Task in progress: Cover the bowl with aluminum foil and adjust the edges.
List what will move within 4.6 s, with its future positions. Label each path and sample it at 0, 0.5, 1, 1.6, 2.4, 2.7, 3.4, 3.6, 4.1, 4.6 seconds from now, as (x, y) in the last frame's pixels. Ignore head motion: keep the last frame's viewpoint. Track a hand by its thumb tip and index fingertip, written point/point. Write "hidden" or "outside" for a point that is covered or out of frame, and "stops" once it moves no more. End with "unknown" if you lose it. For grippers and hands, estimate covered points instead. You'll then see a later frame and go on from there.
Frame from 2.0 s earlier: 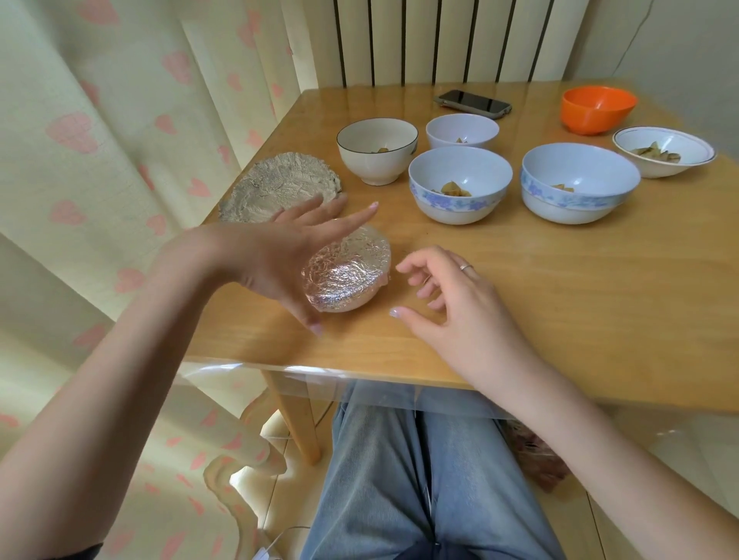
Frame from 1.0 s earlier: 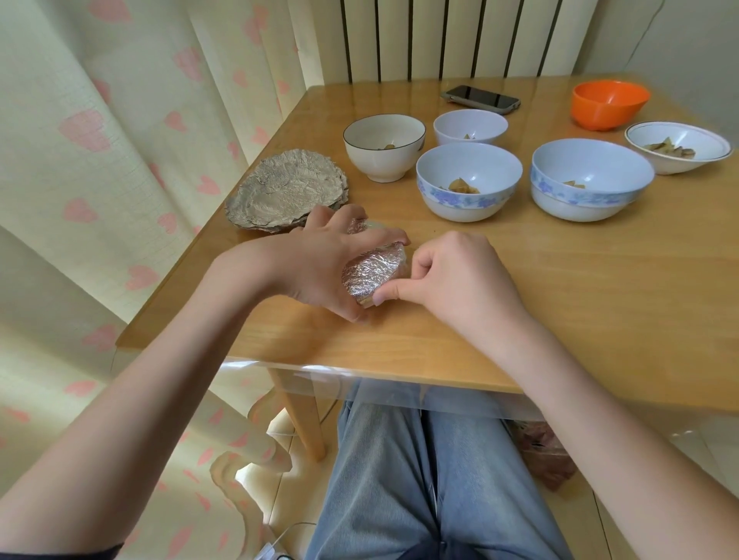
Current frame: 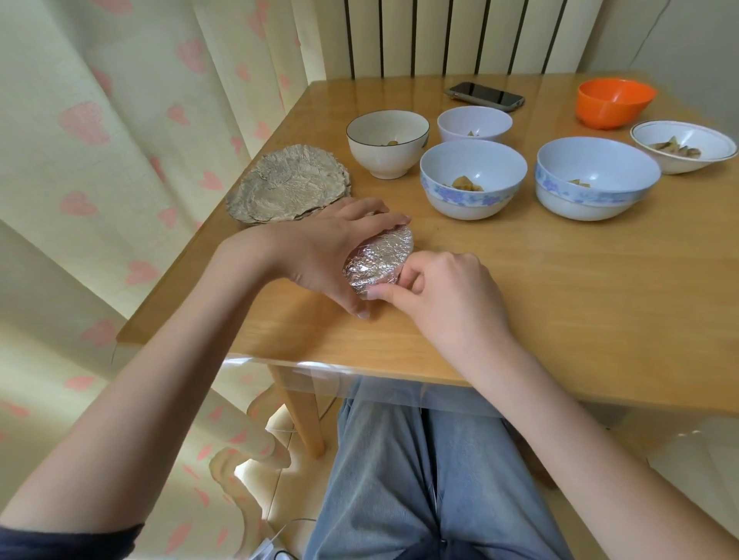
round aluminum foil cover: (371, 256) (373, 255) (374, 255) (370, 262) (372, 262) (366, 257) (361, 262) (360, 262) (355, 261) (365, 251)
left hand: (370, 319)/(413, 214) (371, 322)/(411, 217) (399, 325)/(402, 201) (382, 331)/(424, 240) (385, 323)/(424, 246) (407, 308)/(403, 228) (369, 317)/(412, 235) (369, 326)/(419, 236) (366, 309)/(417, 255) (398, 294)/(398, 221)
right hand: (361, 282)/(401, 293) (371, 282)/(421, 297) (401, 285)/(441, 269) (369, 292)/(404, 284) (386, 282)/(424, 281) (393, 253)/(419, 259) (360, 290)/(396, 274) (363, 290)/(401, 278) (356, 298)/(401, 283) (396, 273)/(409, 260)

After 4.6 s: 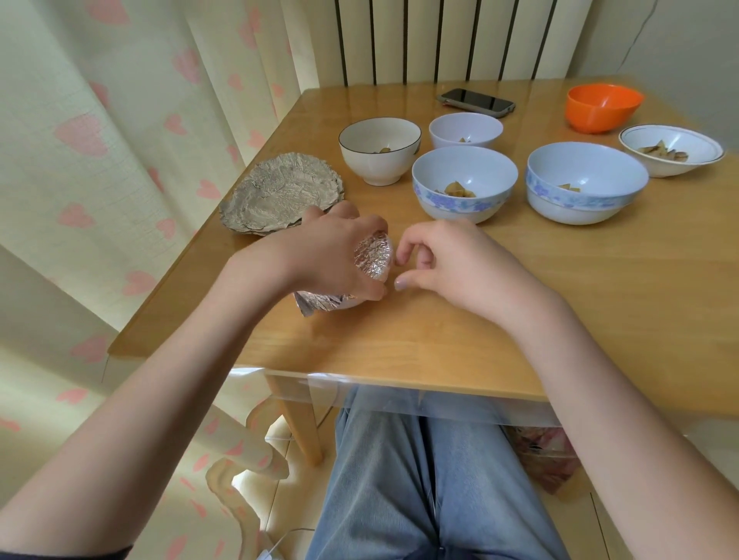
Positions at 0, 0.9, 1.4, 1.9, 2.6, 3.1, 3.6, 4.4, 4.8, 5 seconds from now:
small pale pink bowl: (349, 279) (352, 279) (351, 279) (351, 279) (349, 280) (348, 277) (350, 277) (361, 270) stops
left hand: (391, 301)/(391, 228) (337, 323)/(396, 236) (340, 322)/(397, 245) (338, 319)/(397, 241) (340, 329)/(398, 225) (354, 320)/(391, 233) (355, 312)/(388, 240) (386, 305)/(390, 213) (376, 330)/(412, 229) (369, 323)/(409, 231)
right hand: (389, 280)/(401, 267) (356, 296)/(391, 271) (375, 288)/(399, 269) (375, 282)/(403, 256) (341, 312)/(381, 265) (360, 283)/(386, 270) (373, 288)/(370, 254) (407, 257)/(393, 234) (368, 303)/(394, 263) (367, 286)/(389, 260)

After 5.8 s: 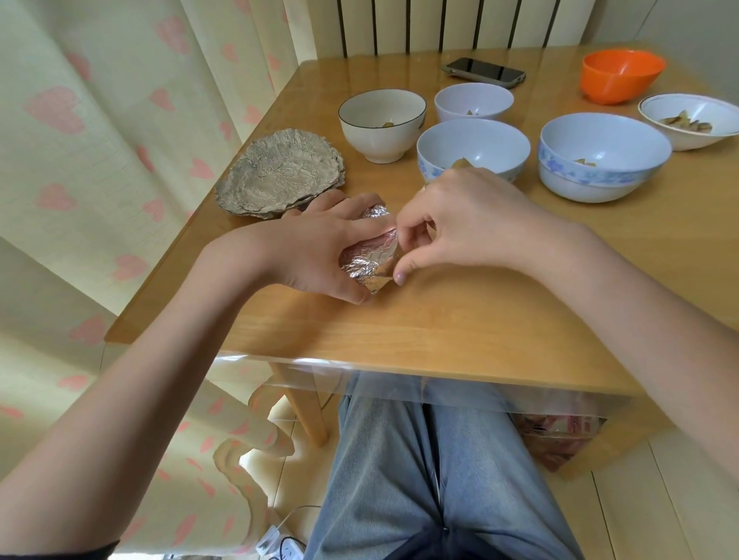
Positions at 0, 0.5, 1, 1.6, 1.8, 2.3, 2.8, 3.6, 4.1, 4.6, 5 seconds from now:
round aluminum foil cover: (360, 246) (372, 237) (366, 245) (366, 244) (365, 245) (358, 240) (358, 242) (360, 240) (362, 241) (367, 240) (360, 241)
left hand: (372, 303)/(405, 228) (414, 302)/(406, 176) (373, 299)/(417, 209) (371, 299)/(409, 211) (369, 298)/(404, 212) (364, 316)/(406, 180) (366, 318)/(424, 218) (367, 310)/(421, 219) (382, 297)/(412, 207) (394, 286)/(409, 200) (386, 289)/(406, 186)
right hand: (383, 274)/(411, 250) (398, 267)/(400, 230) (371, 269)/(389, 239) (388, 280)/(448, 249) (383, 270)/(441, 229) (374, 289)/(405, 264) (369, 281)/(401, 281) (389, 281)/(439, 266) (396, 269)/(418, 260) (400, 275)/(399, 270) (433, 279)/(414, 224)

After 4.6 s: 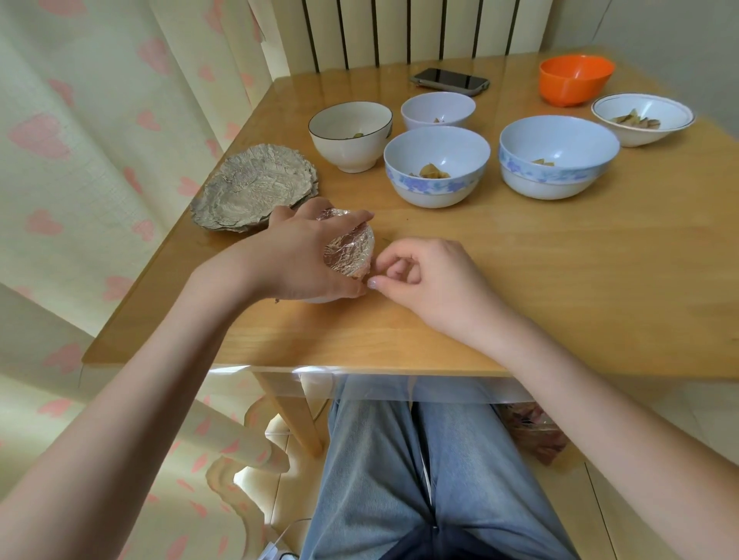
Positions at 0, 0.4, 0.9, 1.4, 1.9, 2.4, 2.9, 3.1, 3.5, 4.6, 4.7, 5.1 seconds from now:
small pale pink bowl: (331, 267) (326, 271) (326, 271) (327, 269) (322, 269) (315, 269) (315, 267) (318, 265) stops
round aluminum foil cover: (337, 247) (327, 248) (327, 248) (327, 247) (321, 246) (314, 244) (314, 243) (316, 243) (323, 247) stops
left hand: (366, 290)/(377, 207) (353, 292)/(371, 193) (352, 294)/(364, 185) (300, 188)/(327, 200) (243, 191)/(286, 178) (234, 206)/(281, 208) (233, 191)/(300, 200) (227, 193)/(301, 206) (345, 277)/(366, 189) (347, 283)/(396, 221) (346, 289)/(400, 227) (359, 282)/(401, 245)
right hand: (371, 278)/(369, 274) (403, 280)/(384, 229) (417, 273)/(398, 223) (363, 182)/(325, 214) (383, 193)/(359, 208) (359, 191)/(332, 217) (368, 201)/(345, 211) (367, 184)/(336, 214) (371, 284)/(369, 248) (367, 349)/(357, 300) (365, 326)/(360, 283) (356, 283)/(358, 293)

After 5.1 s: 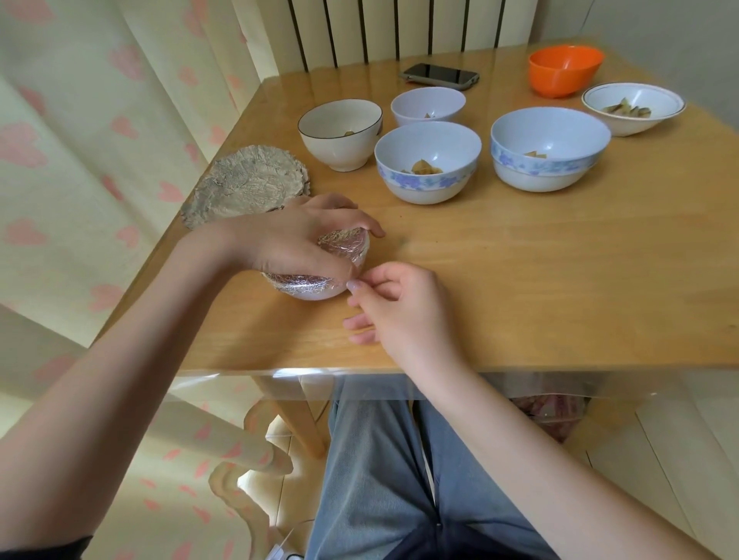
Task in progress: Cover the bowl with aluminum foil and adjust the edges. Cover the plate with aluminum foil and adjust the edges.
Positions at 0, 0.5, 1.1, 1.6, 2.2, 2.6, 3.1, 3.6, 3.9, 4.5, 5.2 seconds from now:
small pale pink bowl: (316, 268) (316, 269) (324, 265) (325, 266) (322, 266) (314, 267) (320, 263) (337, 238) (527, 159) (710, 204) (707, 204)
round aluminum foil cover: (320, 252) (319, 250) (330, 251) (331, 251) (329, 253) (312, 246) (317, 243) (334, 218) (531, 136) (723, 181) (717, 183)
tiny foil scrap: (351, 284) (417, 281) stops
left hand: (353, 282)/(395, 243) (359, 282)/(396, 216) (337, 297)/(384, 242) (337, 300)/(380, 242) (333, 301)/(385, 218) (278, 175)/(293, 153) (217, 218)/(301, 221) (219, 214)/(310, 205) (417, 125)/(493, 120) (640, 151)/(669, 167) (462, 195)/(488, 196)
right hand: (351, 283)/(353, 293) (436, 267)/(409, 259) (358, 315)/(377, 236) (358, 305)/(362, 228) (352, 327)/(366, 235) (392, 280)/(406, 226) (364, 249)/(351, 238) (383, 230)/(363, 216) (611, 136)/(582, 119) outside (620, 201)/(642, 175)

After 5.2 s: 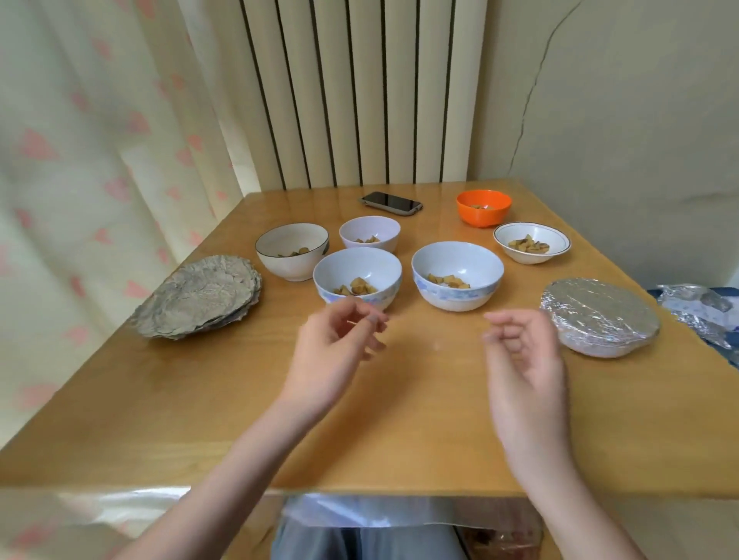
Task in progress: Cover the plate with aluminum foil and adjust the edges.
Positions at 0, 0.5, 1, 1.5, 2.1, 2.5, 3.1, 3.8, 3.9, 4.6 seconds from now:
crinkled aluminum foil sheet: (197, 294) (197, 294) (198, 288) (195, 308) (244, 258) (281, 298) (356, 294) (356, 278) (315, 267) (296, 379)
white shallow plate with dark rim: (531, 242) (531, 242) (531, 242) (531, 242) (531, 242) (531, 242) (531, 242) (504, 194) (473, 227) (340, 383)
left hand: (366, 320)/(384, 324) (209, 332)/(211, 314) (196, 327)/(196, 320) (194, 358)/(178, 332) (179, 335)/(181, 290) (243, 285)/(248, 282) (331, 277)/(344, 277) (341, 249)/(347, 252) (289, 241)/(301, 240) (276, 358)/(264, 338)
right hand: (486, 335)/(489, 320) (270, 342)/(252, 332) (245, 333)/(227, 326) (200, 358)/(200, 329) (279, 239)/(270, 242) (320, 259)/(308, 258) (572, 217)/(572, 225) (534, 200)/(523, 194) (505, 226)/(490, 220) (374, 334)/(353, 341)

